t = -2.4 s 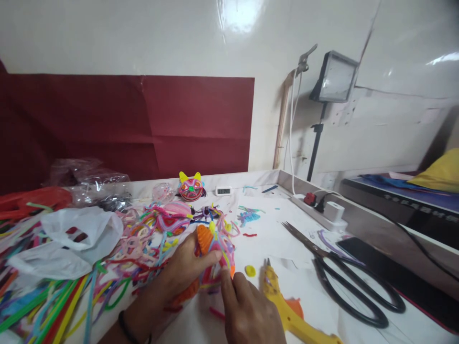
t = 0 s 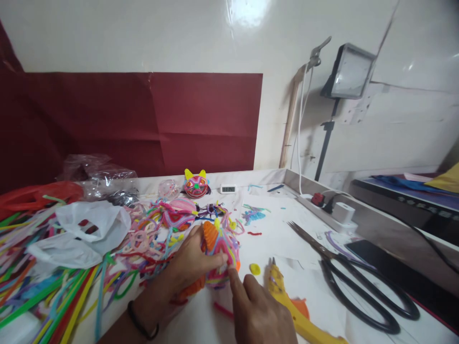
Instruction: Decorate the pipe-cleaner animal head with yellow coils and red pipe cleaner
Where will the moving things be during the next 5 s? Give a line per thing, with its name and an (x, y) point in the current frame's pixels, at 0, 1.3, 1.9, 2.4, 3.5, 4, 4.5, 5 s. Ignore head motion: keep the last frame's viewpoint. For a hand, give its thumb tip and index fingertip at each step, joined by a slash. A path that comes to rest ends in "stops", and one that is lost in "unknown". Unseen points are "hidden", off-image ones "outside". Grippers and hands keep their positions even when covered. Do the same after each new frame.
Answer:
multicolored pipe-cleaner animal head with orange ears: (217, 255) (207, 258) (204, 265) (201, 270) (219, 280) (220, 286) (223, 281) (220, 282)
left hand: (222, 253)/(217, 241) (214, 250)/(207, 247) (206, 257)/(201, 251) (207, 264)/(196, 256) (199, 290)/(188, 259) (191, 268)/(201, 267) (220, 267)/(217, 242) (217, 268)/(222, 260)
right hand: (245, 287)/(229, 268) (231, 278)/(218, 257) (228, 260)/(232, 268) (225, 268)/(234, 275) (238, 266)/(247, 268) (233, 269)/(242, 269) unknown

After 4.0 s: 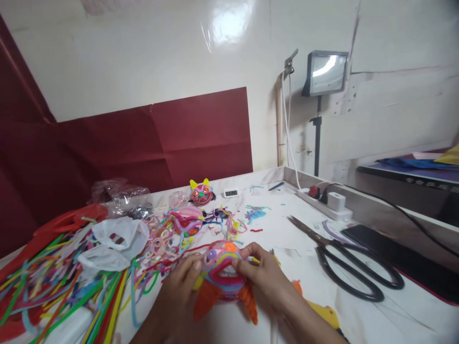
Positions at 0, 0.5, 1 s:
left hand: (199, 260)/(208, 260) (222, 257)/(220, 239) (219, 258)/(225, 253)

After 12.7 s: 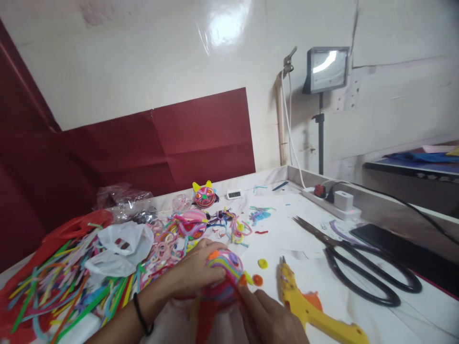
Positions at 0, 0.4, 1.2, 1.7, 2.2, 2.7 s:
multicolored pipe-cleaner animal head with orange ears: (222, 277) (218, 279) (217, 277) (214, 277) stops
long red pipe cleaner: (237, 290) (235, 289) (258, 290) (255, 278) (249, 272) (249, 265)
left hand: (219, 274)/(230, 251) (215, 272)/(225, 255) (213, 269)/(220, 249) (210, 265)/(215, 250) (208, 268)/(214, 253) (207, 264)/(210, 249)

